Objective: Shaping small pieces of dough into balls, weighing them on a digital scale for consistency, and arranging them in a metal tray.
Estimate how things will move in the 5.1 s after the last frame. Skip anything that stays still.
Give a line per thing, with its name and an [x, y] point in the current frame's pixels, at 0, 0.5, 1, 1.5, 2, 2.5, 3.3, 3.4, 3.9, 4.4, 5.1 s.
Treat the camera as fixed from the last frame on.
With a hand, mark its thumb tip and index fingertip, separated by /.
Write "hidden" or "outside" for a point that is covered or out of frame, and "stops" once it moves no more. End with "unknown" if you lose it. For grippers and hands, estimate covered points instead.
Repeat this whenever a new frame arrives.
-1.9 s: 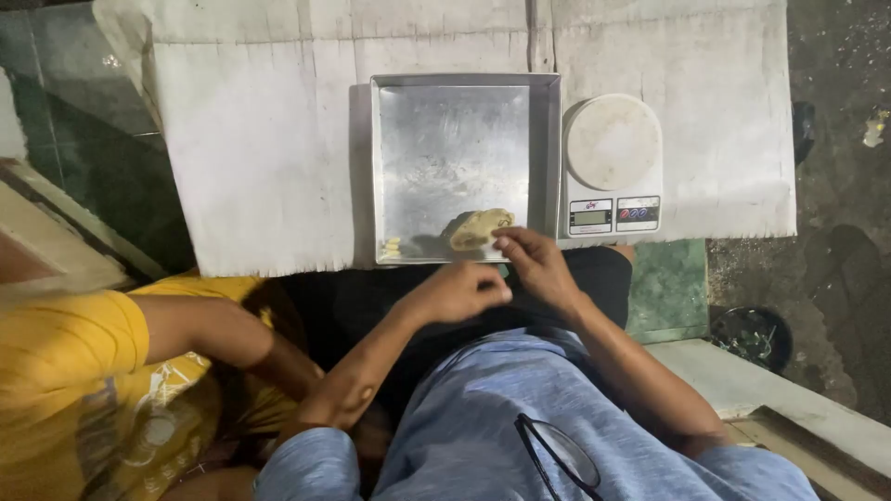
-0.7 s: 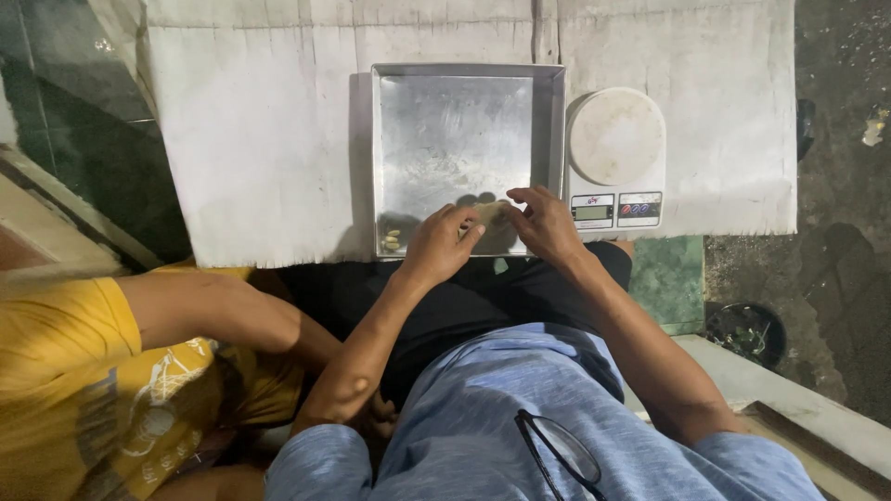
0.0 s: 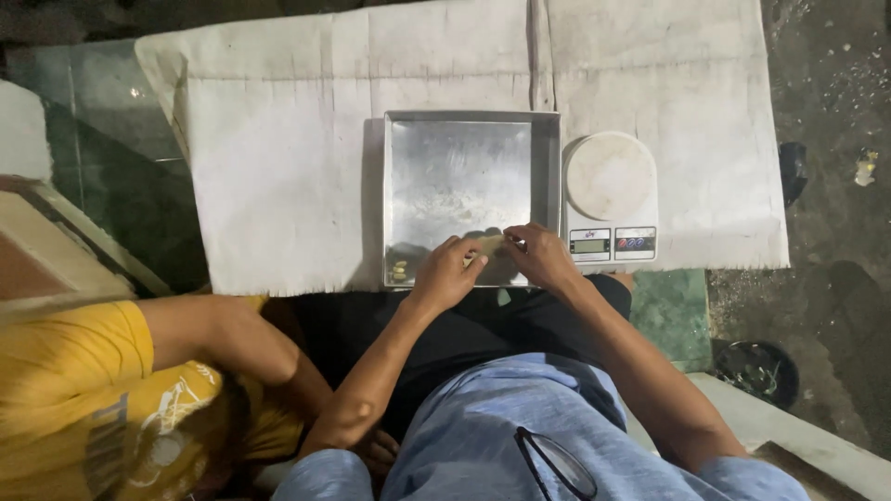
large lump of yellow dough: [486, 248] [484, 247] [484, 247] [494, 252] [499, 248] [497, 246] [498, 246] [498, 246] [500, 247] [506, 243] [502, 250]
small piece of dough: hidden hidden hidden hidden hidden [517, 241] [610, 186] stops
left hand: [485, 258]/[480, 250] [486, 261]/[480, 253] [483, 258]/[475, 247] [498, 257]/[491, 242] [497, 256]/[490, 239] [496, 256]/[489, 238] [506, 256]/[491, 236] [505, 256]/[491, 236] [509, 259]/[492, 230] [509, 237]/[507, 234] [509, 253]/[502, 242]
right hand: [506, 241]/[506, 233] [504, 242]/[505, 233] [506, 240]/[503, 230] [506, 246]/[506, 239] [518, 243]/[515, 231] [520, 237]/[515, 232] [612, 190]/[616, 176] [617, 184]/[622, 173] [627, 200]/[631, 192] [581, 228]/[581, 219] [628, 193]/[629, 187]

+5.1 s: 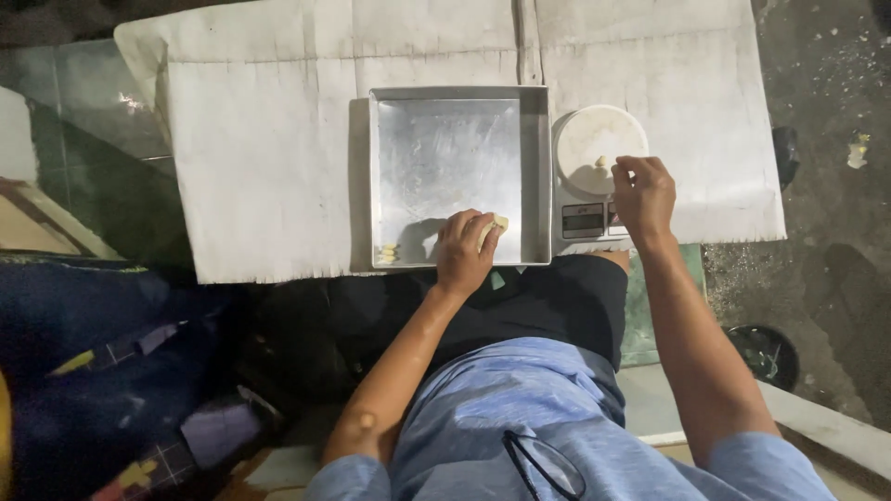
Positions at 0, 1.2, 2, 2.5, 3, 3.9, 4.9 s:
large lump of yellow dough: [491, 227] [463, 237] stops
small piece of dough: [601, 163] hidden [489, 251] hidden hidden hidden hidden
left hand: [499, 229]/[492, 218] [497, 245]/[493, 237] [483, 264]/[490, 243] [504, 263]/[493, 231] [502, 279]/[492, 214] [529, 272]/[504, 206] [487, 289]/[475, 218]
right hand: [618, 167]/[619, 160] [559, 203]/[556, 203] [499, 261]/[486, 242] [514, 215]/[515, 183] [525, 259]/[511, 189] [559, 242]/[540, 177] [556, 237]/[547, 187]

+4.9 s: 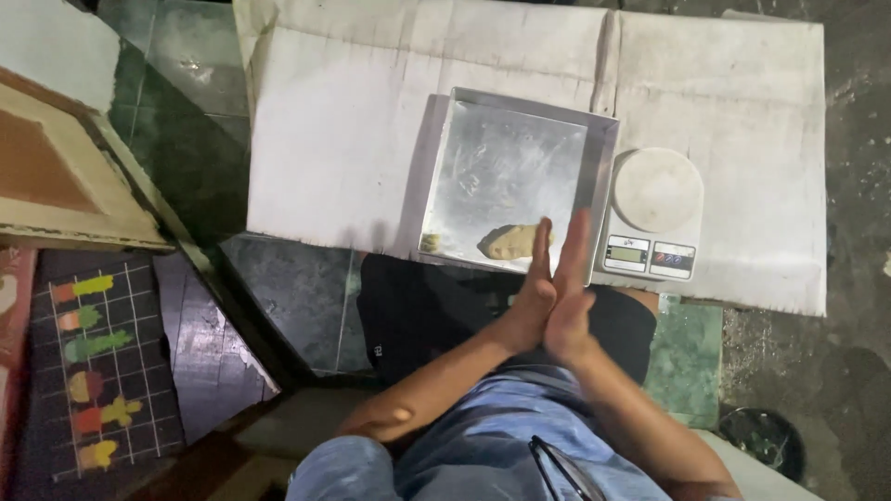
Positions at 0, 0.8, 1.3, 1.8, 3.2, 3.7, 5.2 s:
large lump of yellow dough: [514, 242] [514, 242] [514, 242] [514, 242] [514, 242] [514, 242] [539, 241]
left hand: [541, 287]/[536, 222] [546, 293]/[545, 227] [487, 239]/[548, 217] [492, 227]/[542, 226] [482, 275]/[494, 282] [481, 275]/[491, 280] [527, 251]/[540, 234]
right hand: [612, 255]/[610, 210] [587, 242]/[597, 198] [581, 240]/[595, 186] [522, 292]/[523, 271] [444, 230]/[436, 229] [448, 226]/[434, 221] [553, 245]/[554, 243]

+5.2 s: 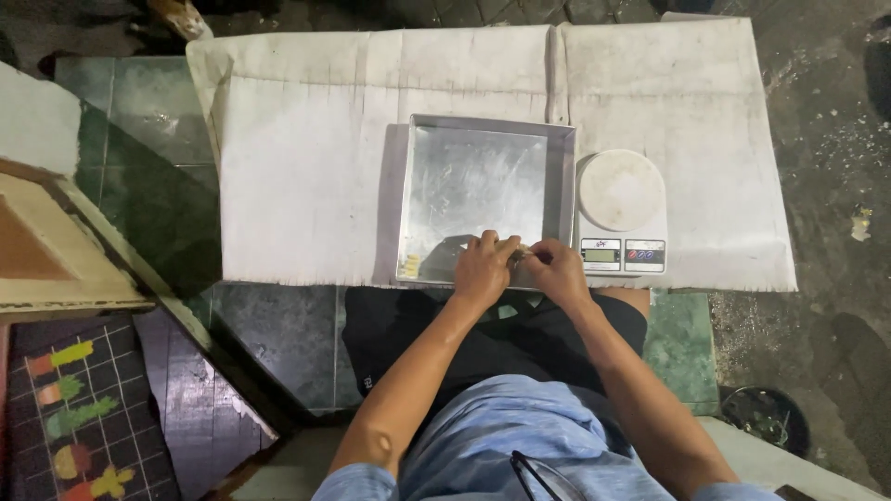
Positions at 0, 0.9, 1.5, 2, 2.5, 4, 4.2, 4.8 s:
small piece of dough: hidden [522, 270] [515, 267] [530, 261] hidden [615, 200] [609, 187] [561, 228]
left hand: [505, 263]/[515, 245] [525, 263]/[525, 262] [513, 265]/[517, 274] [513, 261]/[513, 264] [512, 253]/[514, 248] [508, 252]/[511, 241] [507, 256]/[507, 243] [508, 256]/[506, 250]
right hand: [530, 254]/[530, 252] [525, 270]/[523, 264] [517, 272]/[515, 266] [534, 256]/[528, 260] [571, 239]/[566, 232] [620, 204]/[623, 194] [605, 203]/[605, 195] [572, 225]/[571, 217]

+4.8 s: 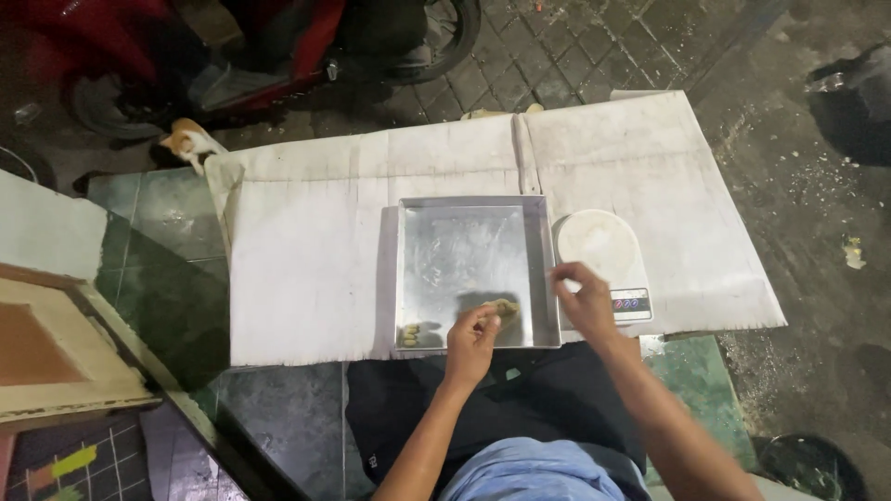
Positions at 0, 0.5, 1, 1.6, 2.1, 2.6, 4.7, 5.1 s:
small piece of dough: [544, 286] [504, 328] hidden hidden hidden hidden hidden hidden
left hand: [497, 317]/[495, 311] [501, 327]/[509, 326] [516, 336]/[519, 336] [515, 347]/[516, 335] [525, 342]/[527, 344] [520, 353]/[532, 326] [490, 329]/[488, 280] [476, 323]/[482, 284]
right hand: [555, 282]/[553, 274] [506, 332]/[505, 323] [516, 290]/[512, 279] [523, 293]/[510, 291] [520, 290]/[497, 293] [535, 294]/[500, 300] [508, 334]/[507, 292] [521, 302]/[520, 263]

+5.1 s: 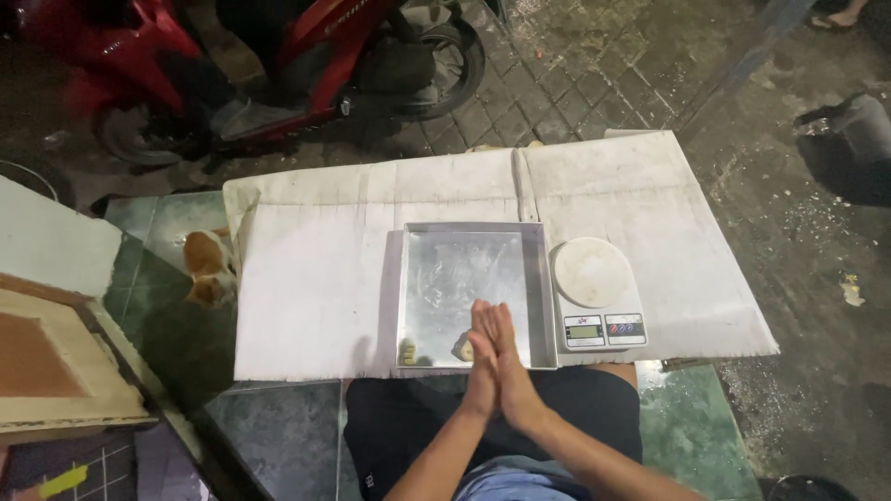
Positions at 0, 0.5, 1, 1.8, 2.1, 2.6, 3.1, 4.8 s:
left hand: [475, 341]/[481, 306] [469, 331]/[513, 307] [470, 325]/[515, 330] [480, 333]/[509, 331] [479, 338]/[502, 319] [472, 340]/[491, 313] [456, 324]/[501, 325] [491, 354]/[488, 307]
right hand: [518, 322]/[517, 286] [495, 339]/[507, 292] [504, 381]/[494, 373] [503, 375]/[497, 360] [506, 340]/[507, 308] [487, 342]/[495, 299] [491, 382]/[478, 362] [504, 345]/[499, 304]

